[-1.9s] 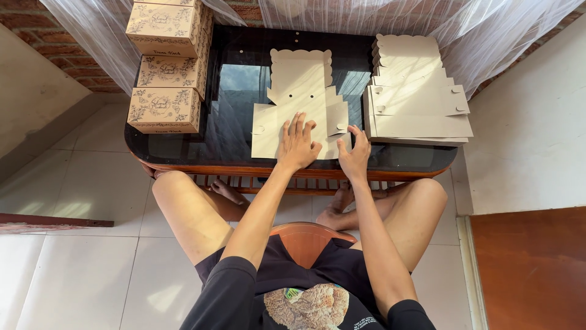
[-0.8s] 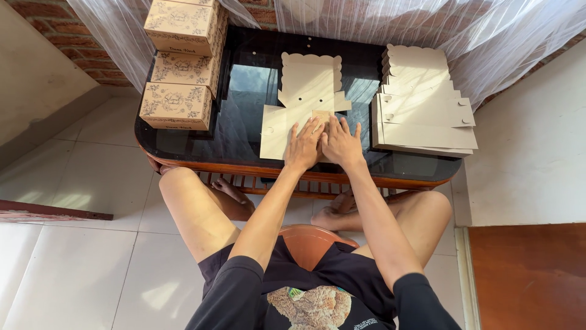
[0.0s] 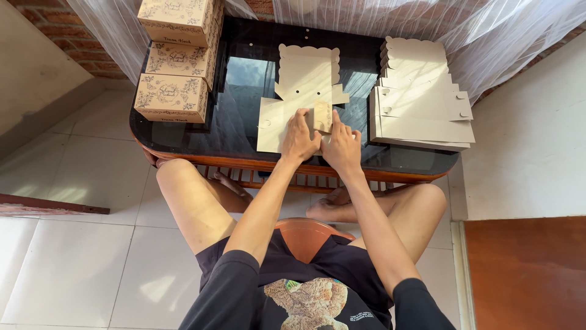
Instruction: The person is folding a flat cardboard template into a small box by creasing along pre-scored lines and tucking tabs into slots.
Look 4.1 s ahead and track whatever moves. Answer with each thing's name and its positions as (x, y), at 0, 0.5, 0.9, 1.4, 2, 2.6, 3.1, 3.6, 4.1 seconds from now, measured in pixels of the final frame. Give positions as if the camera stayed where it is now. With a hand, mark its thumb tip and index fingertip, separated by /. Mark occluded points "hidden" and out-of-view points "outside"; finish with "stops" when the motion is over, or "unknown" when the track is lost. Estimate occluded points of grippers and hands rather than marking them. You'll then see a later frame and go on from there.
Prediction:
left hand: (315, 133)/(308, 110) (326, 167)/(317, 130) (328, 139)/(317, 133) (308, 130)/(304, 127) (344, 124)/(330, 121) (336, 118)/(328, 116) (348, 115)/(334, 115) (337, 118)/(327, 114) (335, 120)/(331, 122)
right hand: (321, 141)/(335, 112) (346, 133)/(347, 125) (364, 135)/(354, 123) (355, 140)/(355, 135) (341, 130)/(355, 131) (352, 124)/(350, 130) (338, 124)/(332, 128) (339, 120)/(334, 126) (346, 120)/(341, 128)

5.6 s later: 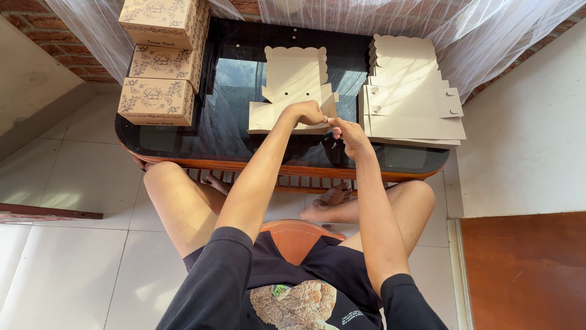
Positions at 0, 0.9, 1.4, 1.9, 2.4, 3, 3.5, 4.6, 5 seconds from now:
left hand: (326, 121)/(322, 124) (326, 120)/(317, 124) (322, 120)/(318, 126) (324, 123)/(323, 125) (324, 122)/(315, 114) (245, 115)/(260, 111) (243, 121)/(252, 112) (250, 130)/(253, 115) (249, 131)/(253, 114)
right hand: (331, 120)/(328, 122) (335, 120)/(330, 125) (334, 118)/(330, 120) (334, 118)/(330, 119) (332, 124)/(328, 123) (342, 128)/(340, 122) (261, 135)/(274, 122) (257, 137)/(272, 137) (261, 132)/(274, 137)

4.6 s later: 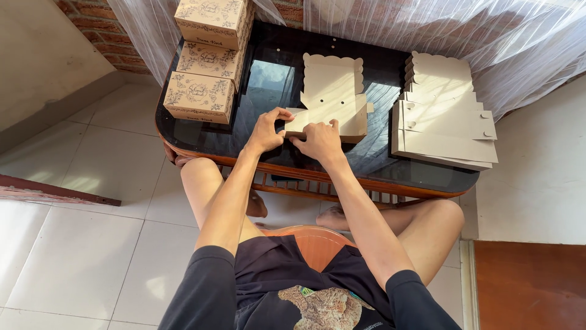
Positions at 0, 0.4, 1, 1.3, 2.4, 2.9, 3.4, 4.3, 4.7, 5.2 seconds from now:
left hand: (285, 133)/(291, 118) (284, 134)/(291, 117) (284, 133)/(289, 116) (283, 133)/(289, 116) (282, 132)/(289, 116) (276, 118)/(278, 113) (305, 113)/(309, 116) (310, 116)/(311, 125) (311, 119)/(309, 125) (303, 119)/(306, 128)
right hand: (294, 140)/(307, 141) (297, 135)/(309, 141) (309, 128)/(316, 135) (314, 127)/(319, 126) (312, 113)/(315, 117) (311, 111)/(318, 120) (311, 109)/(312, 122) (315, 115)/(315, 125) (309, 111)/(311, 124) (309, 120)/(312, 128)

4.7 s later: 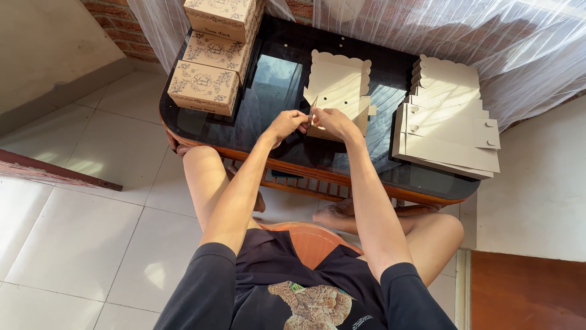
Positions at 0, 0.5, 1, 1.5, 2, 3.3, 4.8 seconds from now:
right hand: (312, 109)/(313, 123) (311, 118)/(314, 127) stops

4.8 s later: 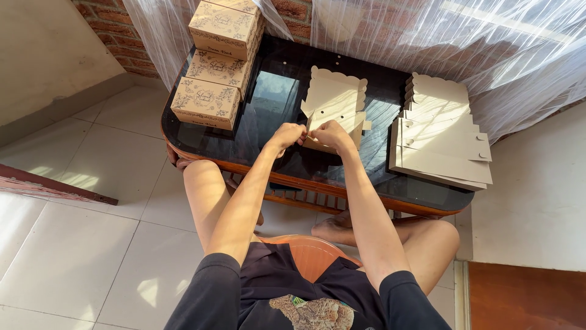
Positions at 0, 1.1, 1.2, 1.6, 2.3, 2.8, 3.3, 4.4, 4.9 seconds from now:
cardboard box template: (334, 112) (334, 122) (333, 123) (346, 123) (335, 125) (338, 125) (337, 128) stops
left hand: (308, 130)/(307, 137) (300, 139)/(303, 134) (300, 140)/(303, 135) (302, 142)/(300, 130) (304, 135)/(308, 123) (310, 129)/(315, 128) (310, 131)/(309, 130) (310, 132)/(313, 121) (312, 128)/(305, 129)
right hand: (312, 135)/(315, 140) (321, 137)/(322, 137) (340, 125)/(340, 125) (384, 140)/(384, 135) (368, 145)/(378, 138) (367, 144)/(365, 141) (358, 142)/(356, 139) (356, 142)/(358, 131) (358, 142)/(359, 136)

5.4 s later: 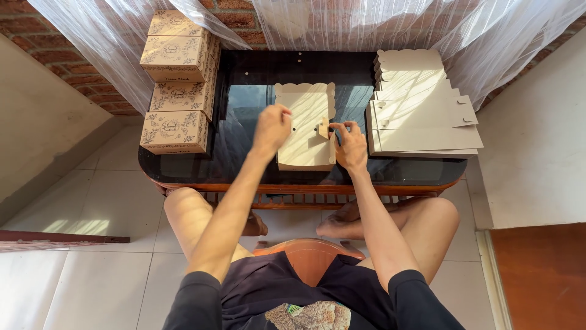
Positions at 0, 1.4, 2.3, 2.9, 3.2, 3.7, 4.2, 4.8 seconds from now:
left hand: (287, 117)/(291, 117) (320, 160)/(320, 155) (320, 158)/(318, 151) (319, 155)/(319, 151) (321, 153)/(323, 155) (331, 133)/(324, 147) (328, 131)/(325, 138) (329, 131)/(324, 138)
right hand: (331, 132)/(332, 126) (333, 127)/(326, 109) (328, 111)/(326, 109) (327, 113)/(325, 109) (331, 115)/(325, 113) (333, 124)/(325, 119) (336, 126)/(334, 131) (330, 130)/(328, 134)

